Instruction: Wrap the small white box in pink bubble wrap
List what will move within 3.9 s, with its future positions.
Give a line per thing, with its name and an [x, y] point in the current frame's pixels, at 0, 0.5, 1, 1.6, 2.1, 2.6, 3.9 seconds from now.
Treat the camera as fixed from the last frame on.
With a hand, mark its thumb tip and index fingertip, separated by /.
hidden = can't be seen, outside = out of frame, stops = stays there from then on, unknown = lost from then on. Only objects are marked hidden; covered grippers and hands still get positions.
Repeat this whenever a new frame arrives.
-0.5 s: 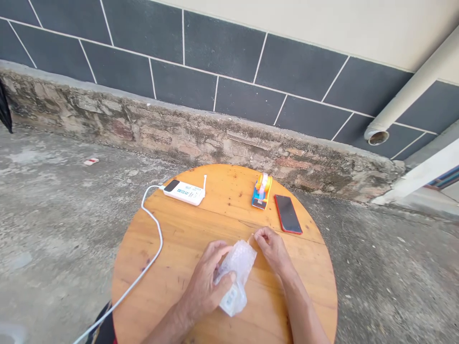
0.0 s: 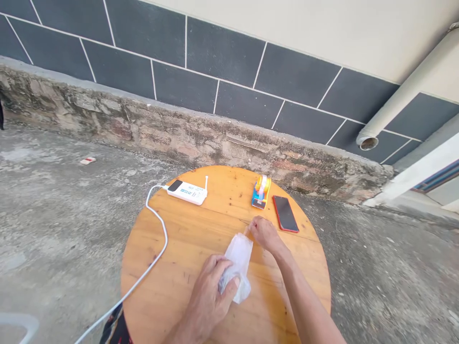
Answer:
pink bubble wrap sheet: [237, 266] [235, 265] [235, 272] [241, 268] [245, 267] [248, 268] [240, 287]
small white box: [235, 286] [233, 286] [231, 286] [230, 285] [235, 287] [241, 286] [236, 306]
left hand: [235, 276]/[237, 268] [227, 282]/[230, 267] [226, 282]/[229, 272] [226, 280]/[231, 270] [228, 280]/[232, 274] [233, 268]/[232, 262] [214, 272]/[214, 281]
right hand: [246, 223]/[249, 222] [253, 248]/[247, 251] [239, 251]/[227, 254] [262, 252]/[260, 256] [275, 261]/[270, 258] [260, 301]/[257, 274] [264, 330]/[265, 303]

